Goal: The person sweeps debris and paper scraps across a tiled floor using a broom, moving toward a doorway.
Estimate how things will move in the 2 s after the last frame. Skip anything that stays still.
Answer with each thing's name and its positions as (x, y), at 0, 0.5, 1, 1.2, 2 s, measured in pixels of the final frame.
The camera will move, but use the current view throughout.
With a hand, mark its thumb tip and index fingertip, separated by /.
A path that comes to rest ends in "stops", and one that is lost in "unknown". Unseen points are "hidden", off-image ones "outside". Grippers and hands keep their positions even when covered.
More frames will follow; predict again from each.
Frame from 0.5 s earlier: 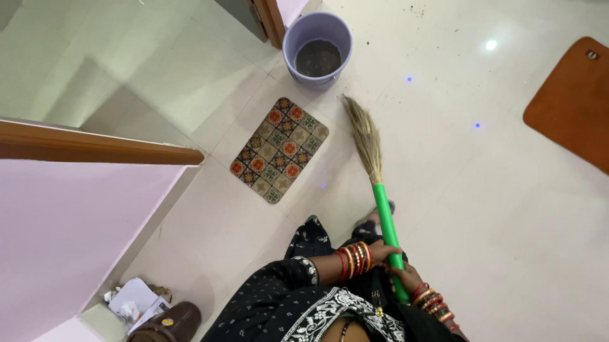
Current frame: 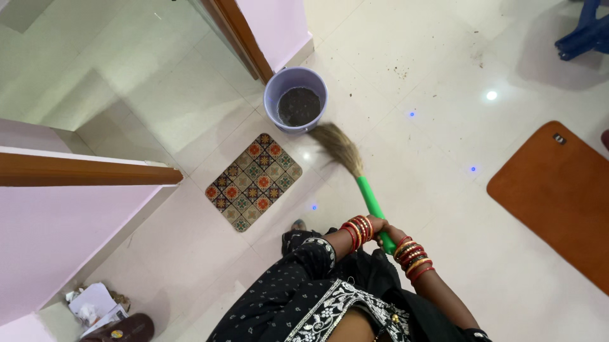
grass broom with green handle: (364, 184) (359, 127) (363, 67) (383, 38) outside
left hand: (391, 226)/(390, 231) (402, 160)/(403, 164) (408, 90)/(407, 99) (419, 62)/(417, 72) outside
right hand: (376, 226)/(372, 228) (388, 165)/(389, 169) (395, 99)/(396, 106) (403, 65)/(403, 72) outside

